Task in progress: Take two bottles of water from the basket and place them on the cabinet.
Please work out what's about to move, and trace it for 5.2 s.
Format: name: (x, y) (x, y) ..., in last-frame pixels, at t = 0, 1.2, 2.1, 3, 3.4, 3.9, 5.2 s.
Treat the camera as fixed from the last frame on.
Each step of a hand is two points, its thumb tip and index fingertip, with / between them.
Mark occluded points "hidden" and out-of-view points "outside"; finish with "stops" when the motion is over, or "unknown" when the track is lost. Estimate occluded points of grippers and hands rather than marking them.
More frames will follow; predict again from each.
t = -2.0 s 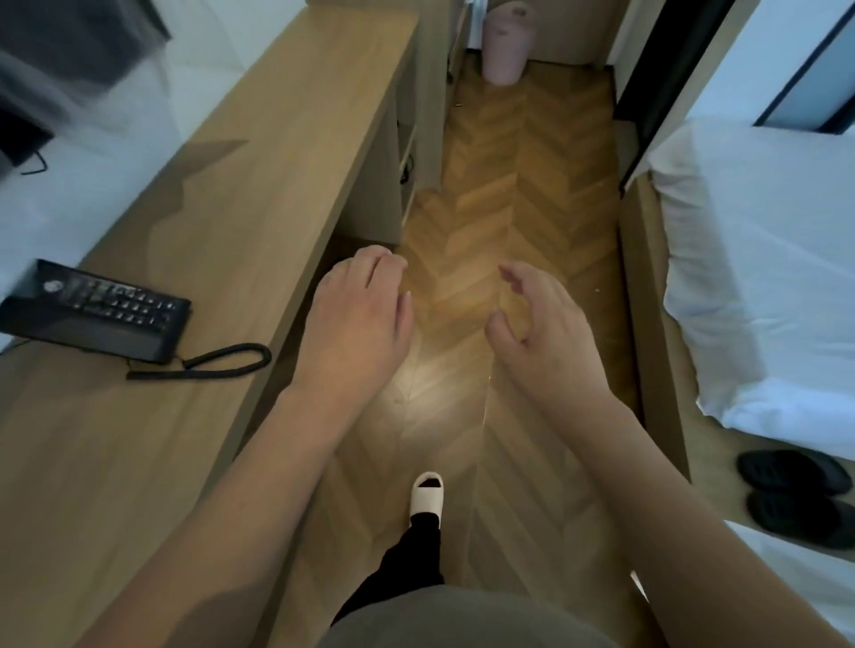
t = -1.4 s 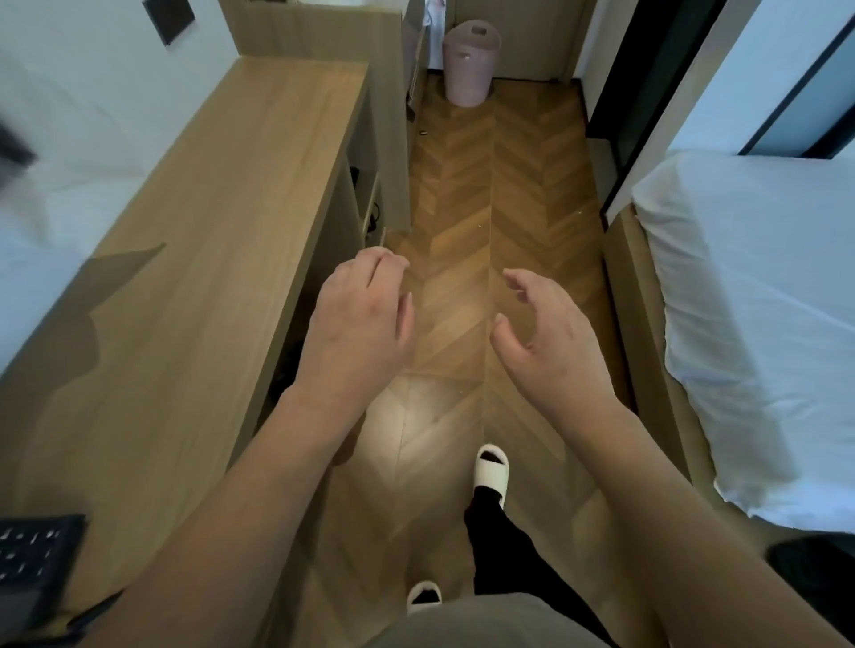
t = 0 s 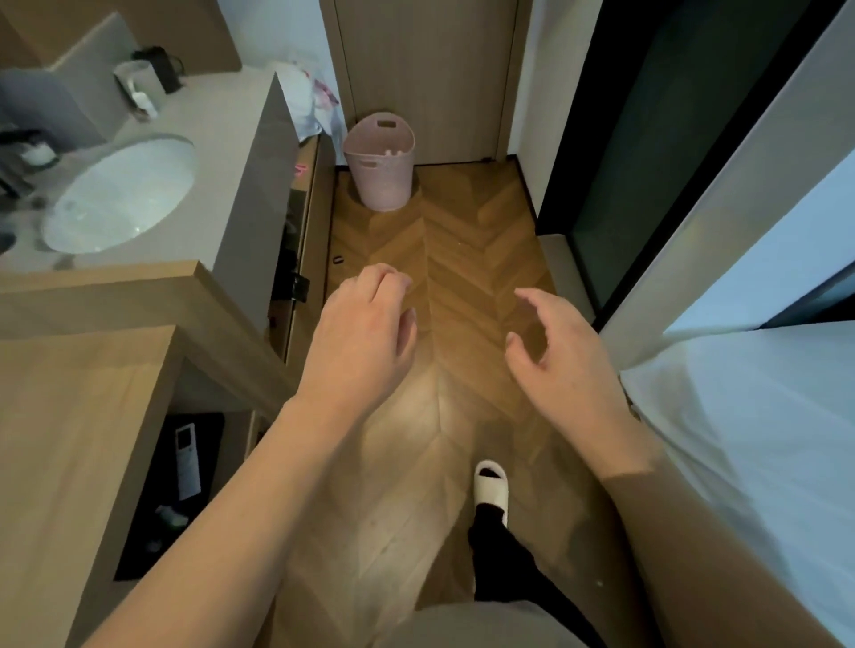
water bottle with green-and-white cap: hidden (382, 168) (382, 168) (382, 168) (382, 168) (383, 168) outside
water bottle with blue label: hidden (390, 162) (390, 162) (390, 162) (390, 162) (390, 162) outside
left hand: (408, 314)/(404, 288) (448, 24)/(443, 17) outside (378, 68)/(374, 72) (381, 150)/(373, 152) (381, 157)/(375, 155) outside
right hand: (507, 332)/(514, 284) (485, 25)/(484, 8) outside (390, 64)/(383, 67) (393, 144)/(391, 145) (390, 152)/(385, 151) outside

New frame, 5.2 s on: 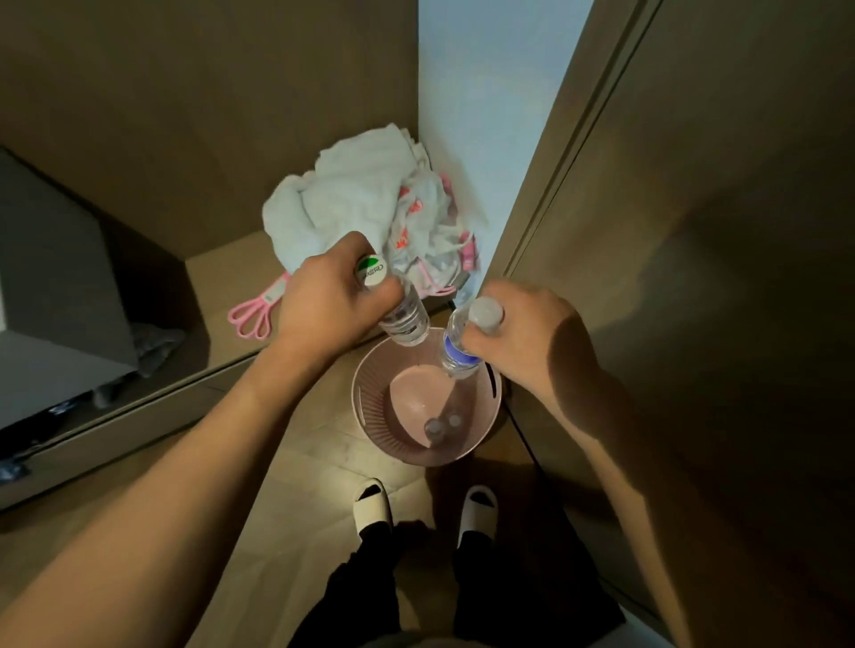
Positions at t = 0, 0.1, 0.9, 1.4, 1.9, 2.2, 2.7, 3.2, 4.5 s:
water bottle with green-and-white cap: (397, 306) (375, 305) (100, 514) outside outside hidden hidden hidden hidden
water bottle with blue label: (466, 342) (454, 347) (250, 439) outside outside outside hidden hidden hidden
left hand: (394, 275)/(370, 274) (365, 265)/(342, 263) (61, 490)/(15, 504) outside unknown
right hand: (464, 328)/(485, 318) (453, 321)/(476, 312) (207, 433)/(214, 405) outside outside unknown

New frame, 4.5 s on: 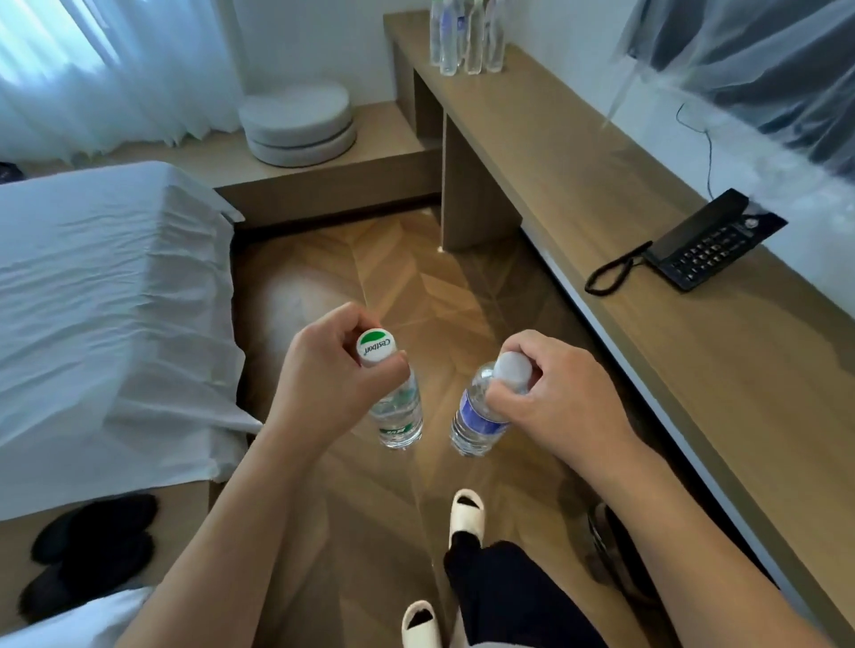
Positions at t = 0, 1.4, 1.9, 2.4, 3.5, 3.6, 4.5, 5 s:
water bottle with green-and-white cap: (393, 398) (420, 8) outside (467, 5) (470, 1) hidden hidden hidden
water bottle with blue label: (484, 409) (456, 17) outside (488, 0) outside outside hidden hidden
left hand: (407, 359)/(389, 351) (423, 6)/outside outside (474, 10)/(470, 12) outside outside (504, 80)/(520, 83) (474, 166)/(487, 172)
right hand: (493, 387)/(505, 375) (462, 22)/(470, 24) (487, 4)/(493, 3) (493, 10)/(499, 10) (499, 5)/(512, 1) (503, 5)/(516, 2) (482, 96)/(504, 96) (419, 181)/(430, 194)

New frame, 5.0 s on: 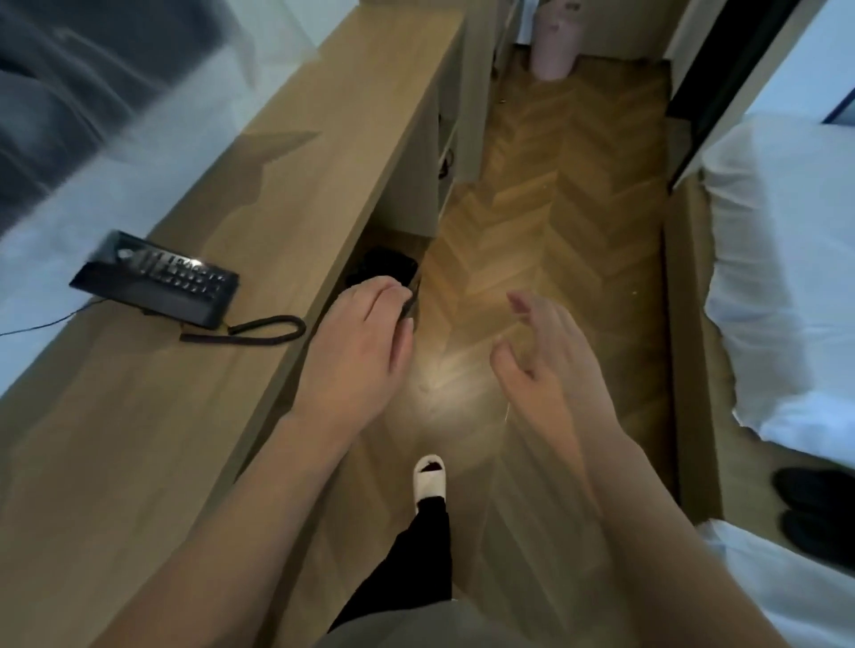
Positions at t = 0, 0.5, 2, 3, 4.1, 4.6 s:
left hand: (404, 322)/(402, 296) (486, 126)/(485, 112) outside outside outside outside
right hand: (497, 340)/(506, 293) (554, 137)/(569, 104) outside outside outside outside

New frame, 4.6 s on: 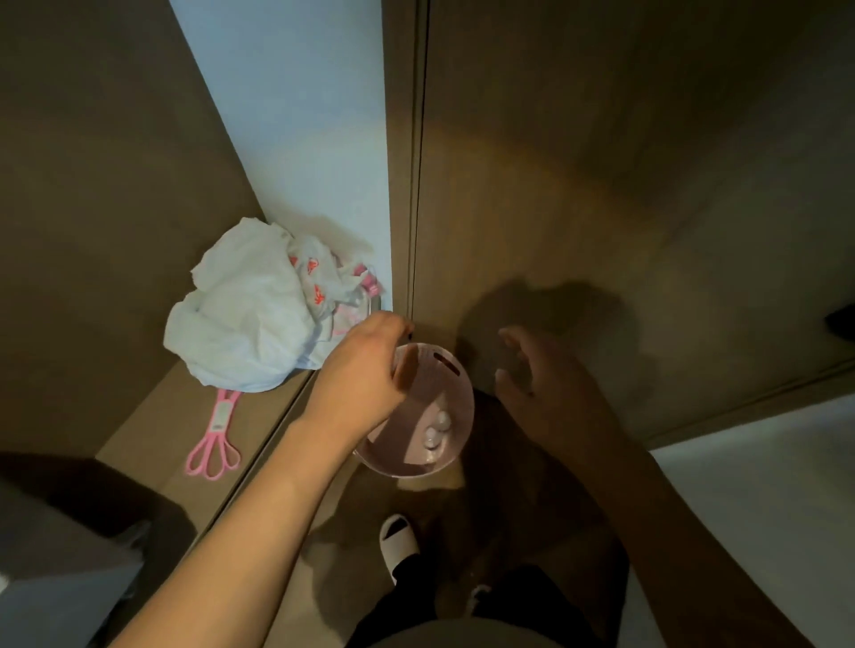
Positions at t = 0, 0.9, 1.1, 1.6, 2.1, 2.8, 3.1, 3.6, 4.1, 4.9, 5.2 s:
water bottle with blue label: (432, 438) (432, 438) (432, 438) (433, 436) (428, 440) (412, 433) (402, 408) (383, 312) (303, 341) outside hidden
water bottle with blue label: (442, 421) (442, 421) (442, 421) (440, 421) (437, 425) (434, 420) (434, 402) (443, 305) (391, 322) outside outside
left hand: (412, 353)/(412, 327) (410, 411)/(405, 405) (408, 420)/(404, 411) (435, 428)/(427, 419) (428, 429)/(421, 420) (412, 422)/(412, 412) (404, 399)/(400, 394) (392, 277)/(375, 275) (297, 288)/(269, 292) outside unknown
right hand: (492, 370)/(498, 332) (435, 408)/(427, 393) (438, 416)/(430, 403) (442, 422)/(436, 412) (435, 417)/(430, 403) (432, 413)/(431, 403) (435, 390)/(431, 381) (434, 285)/(447, 277) (369, 293)/(385, 274) outside unknown

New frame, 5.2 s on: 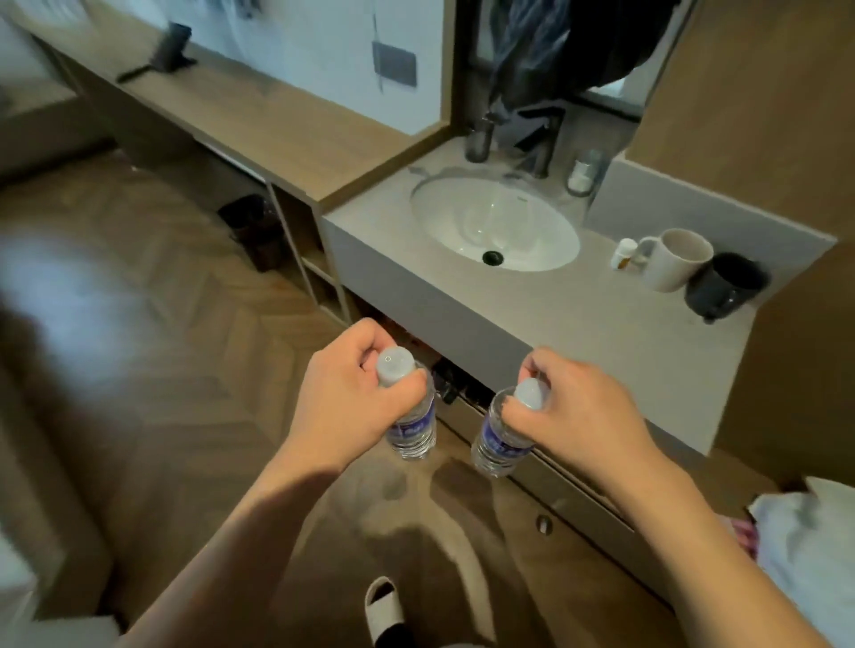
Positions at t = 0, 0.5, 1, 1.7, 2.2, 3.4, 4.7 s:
water bottle with blue label: (407, 408) (202, 261) (105, 163) outside outside outside outside
water bottle with blue label: (506, 432) (278, 269) (171, 165) (16, 104) outside outside outside
left hand: (423, 373)/(396, 366) (209, 233)/(183, 232) (102, 141)/(76, 141) outside outside outside outside
right hand: (509, 403)/(530, 392) (265, 249)/(282, 237) (160, 152)/(171, 143) (8, 91)/(22, 85) outside outside outside

